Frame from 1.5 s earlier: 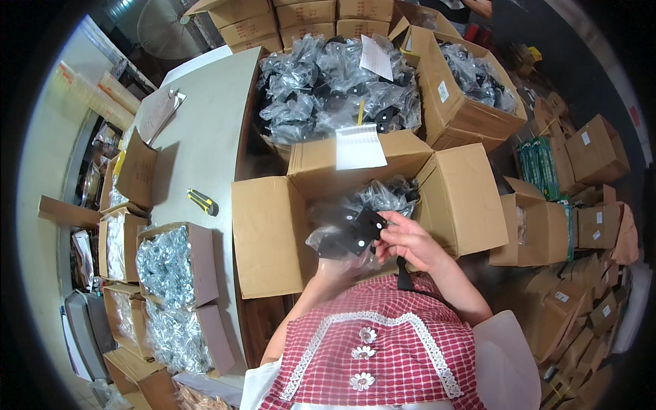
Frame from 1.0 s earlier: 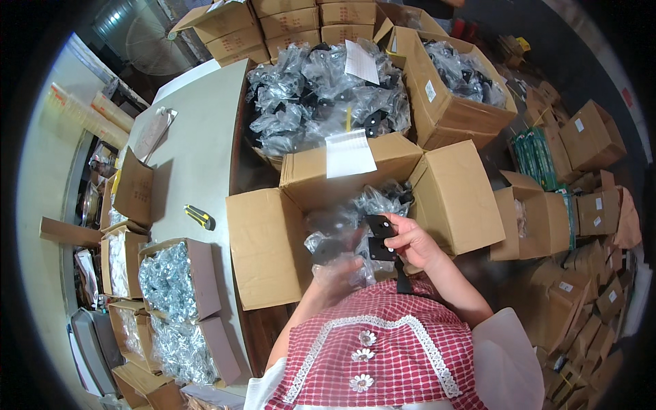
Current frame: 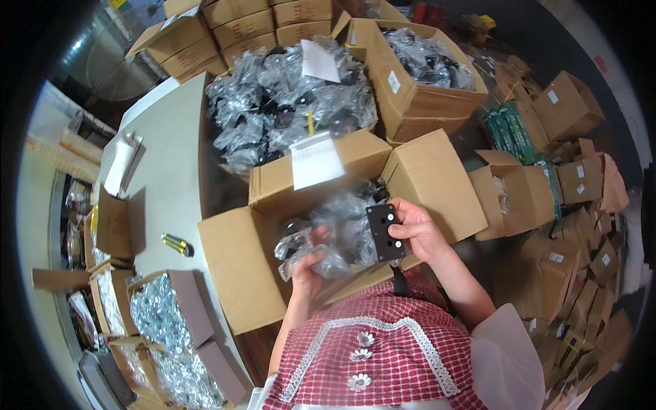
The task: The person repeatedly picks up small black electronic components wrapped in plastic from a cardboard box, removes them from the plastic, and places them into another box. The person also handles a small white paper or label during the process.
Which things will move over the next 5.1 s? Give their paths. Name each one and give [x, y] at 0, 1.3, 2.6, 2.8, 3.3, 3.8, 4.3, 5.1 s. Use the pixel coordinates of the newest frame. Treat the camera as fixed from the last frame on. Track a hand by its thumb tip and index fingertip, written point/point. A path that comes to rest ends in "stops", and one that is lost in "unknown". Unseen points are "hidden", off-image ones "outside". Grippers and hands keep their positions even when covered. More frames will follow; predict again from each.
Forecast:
bunch of bagged black metal legs: [351, 238] [323, 247] [296, 284] [295, 283] [303, 279] [295, 284] [304, 290] [287, 281]
left hand: [320, 258]/[319, 230] [334, 243]/[328, 237] [316, 294]/[297, 271] [318, 296]/[303, 272] [321, 290]/[310, 278] [323, 280]/[308, 264] [323, 283]/[309, 266] [297, 286]/[299, 261]
right hand: [390, 229]/[385, 209] [360, 199]/[349, 191] [322, 286]/[314, 275] [320, 288]/[315, 282] [326, 276]/[328, 274] [318, 291]/[306, 287] [304, 280]/[298, 271] [310, 280]/[295, 263]

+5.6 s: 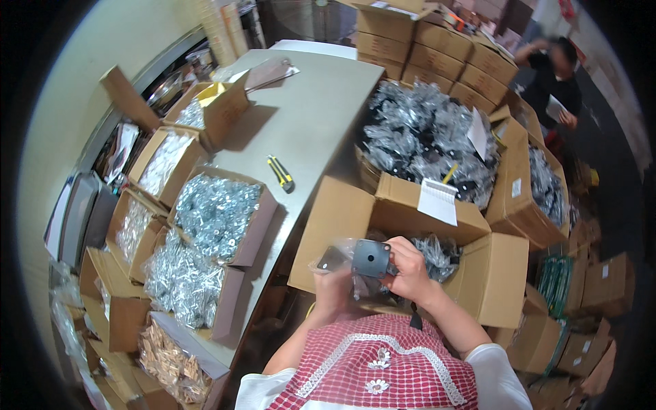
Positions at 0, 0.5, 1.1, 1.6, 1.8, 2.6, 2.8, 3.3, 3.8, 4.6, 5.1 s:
bunch of bagged black metal legs: [334, 262] [329, 279] [329, 277] [382, 257] [418, 260] [550, 184] [550, 176] hidden hidden hidden hidden
single bagged black metal leg: [371, 261] [311, 175] [263, 172] [230, 171] stops
left hand: [347, 273]/[346, 255] [342, 280]/[337, 268] [343, 277]/[337, 266] [397, 264]/[396, 251] [435, 267]/[435, 261] [562, 180]/[560, 183] [558, 162]/[554, 161] [490, 213]/[499, 208] [402, 268]/[409, 266] [391, 294]/[392, 291] [396, 293]/[408, 283]
right hand: [376, 268]/[378, 255] [304, 174]/[302, 168] [245, 164]/[244, 158] [542, 409]/outside outside [582, 393]/[576, 396] [591, 378]/[586, 380] [587, 375]/[582, 375] [568, 394]/[563, 390] [585, 343]/[578, 337] [473, 293]/[473, 303]

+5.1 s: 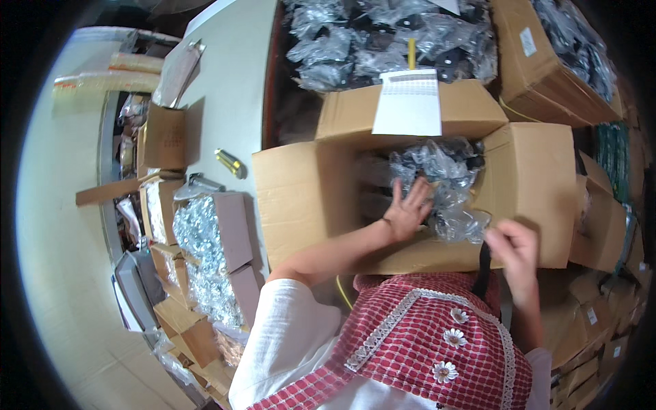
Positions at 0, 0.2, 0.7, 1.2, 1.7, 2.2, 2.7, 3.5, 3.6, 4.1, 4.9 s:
bunch of bagged black metal legs: hidden hidden hidden [425, 164] [441, 158] [415, 169] [413, 172] [428, 166] [425, 170] [400, 184] [384, 197]
left hand: [416, 218]/[428, 201] [383, 197]/[385, 176] [374, 213]/[372, 206] [413, 162]/[433, 169] [426, 147]/[441, 146] [406, 160]/[421, 165] [405, 166]/[397, 168] [425, 147]/[429, 146] [422, 157]/[428, 161] [402, 174]/[407, 172] [388, 201]/[392, 194]
right hand: [490, 234]/[493, 247] [470, 249]/[475, 241] [466, 255]/[471, 248] [465, 250]/[473, 229] [470, 241]/[487, 210] [466, 250]/[471, 226] [467, 249]/[470, 232] [464, 203]/[478, 165] [474, 201]/[486, 166] [456, 180]/[454, 166] [461, 178]/[457, 175]

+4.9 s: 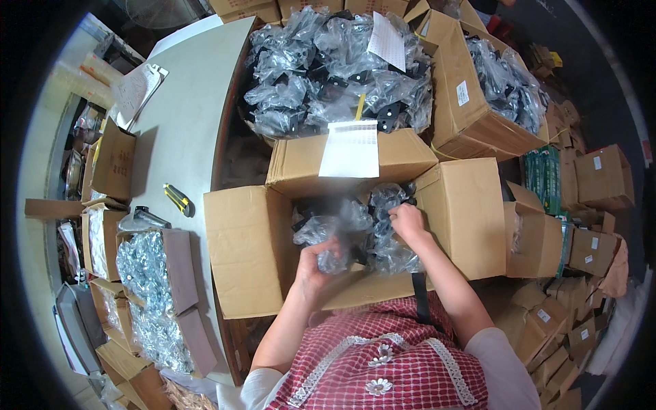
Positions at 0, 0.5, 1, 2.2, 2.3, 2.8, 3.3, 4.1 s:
bunch of bagged black metal legs: [326, 238] [361, 230] [334, 232] [271, 230] [276, 226] [276, 263] [279, 291] [293, 303]
white sticker sheet: [350, 150] [350, 150] [350, 150] [354, 215] [354, 236] [337, 253] [330, 260] [337, 265]
left hand: [330, 241]/[334, 235] [365, 245]/[373, 238] [364, 250]/[362, 238] [303, 273]/[299, 217] [312, 272]/[309, 221] [304, 293]/[288, 248] [314, 305]/[297, 262] [320, 309]/[307, 271]
right hand: [395, 218]/[391, 215] [383, 253]/[392, 234] [358, 276]/[356, 253] [378, 205]/[385, 202] [375, 224]/[380, 209] [361, 267]/[354, 240] [355, 277]/[350, 262] [362, 270]/[355, 261]

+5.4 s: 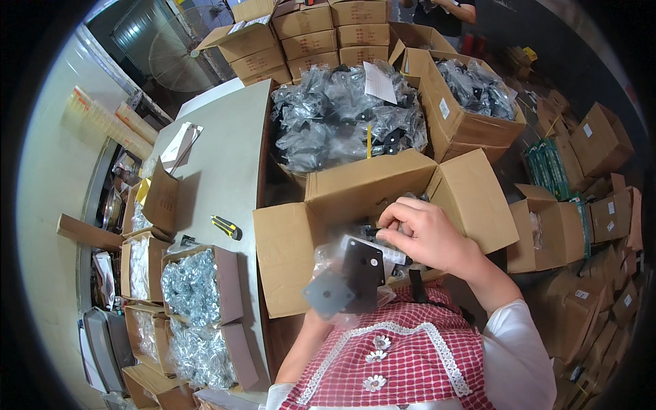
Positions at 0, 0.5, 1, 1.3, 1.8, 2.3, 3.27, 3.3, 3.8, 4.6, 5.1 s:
bunch of bagged black metal legs: [348, 279] [329, 270] [332, 264] [340, 261] [318, 270] [309, 270] [353, 273] [352, 274] [355, 270] [359, 230] [447, 90]
white sticker sheet: [381, 253] [371, 255] [371, 256] [370, 257] [370, 258] [368, 263] [388, 264] [389, 264] [397, 264] [423, 237] [437, 246]
left hand: [359, 284]/[354, 265] [359, 287]/[352, 269] [360, 271]/[352, 258] [360, 274]/[352, 261] [351, 274]/[347, 263] [319, 280]/[329, 265] [377, 281]/[366, 255] [377, 281]/[365, 255] [372, 286]/[365, 265] [381, 252]/[377, 237] [451, 102]/[446, 92]
right hand: [387, 236]/[387, 228] [375, 263]/[376, 260] [370, 268]/[363, 253] [367, 271]/[357, 257] [373, 244]/[371, 227] [374, 250]/[370, 243] [366, 277]/[370, 271] [365, 276]/[369, 270] [404, 227]/[400, 213] [449, 223]/[449, 211] [465, 235]/[465, 224]

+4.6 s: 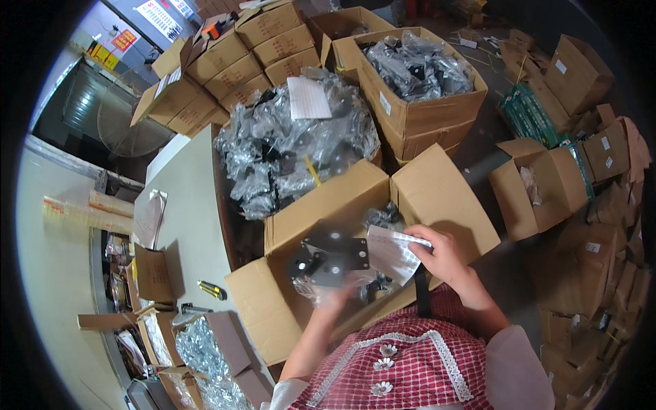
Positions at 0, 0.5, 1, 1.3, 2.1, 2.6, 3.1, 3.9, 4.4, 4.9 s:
bunch of bagged black metal legs: [329, 263] [377, 85] [396, 27] [395, 42] hidden hidden hidden hidden hidden hidden
white sticker sheet: [396, 253] [419, 251] [407, 251] [400, 250] [385, 243] [347, 303] [355, 297] [334, 204] stops
left hand: [355, 280]/[349, 264] [385, 99]/[378, 87] [390, 35]/[391, 23] [383, 49]/[384, 36] [363, 239]/[358, 214] [325, 275]/[326, 273] [331, 266]/[336, 265] [295, 188]/[294, 185] [384, 252]/[383, 248] [397, 283]/[397, 281]
right hand: [411, 247]/[409, 233] [437, 247]/[436, 233] [435, 239]/[427, 238] [423, 244]/[416, 235] [397, 238]/[393, 222] [342, 269]/[338, 258] [344, 262]/[339, 255] [431, 224]/[431, 219] [429, 230]/[430, 226] [438, 233]/[439, 230]

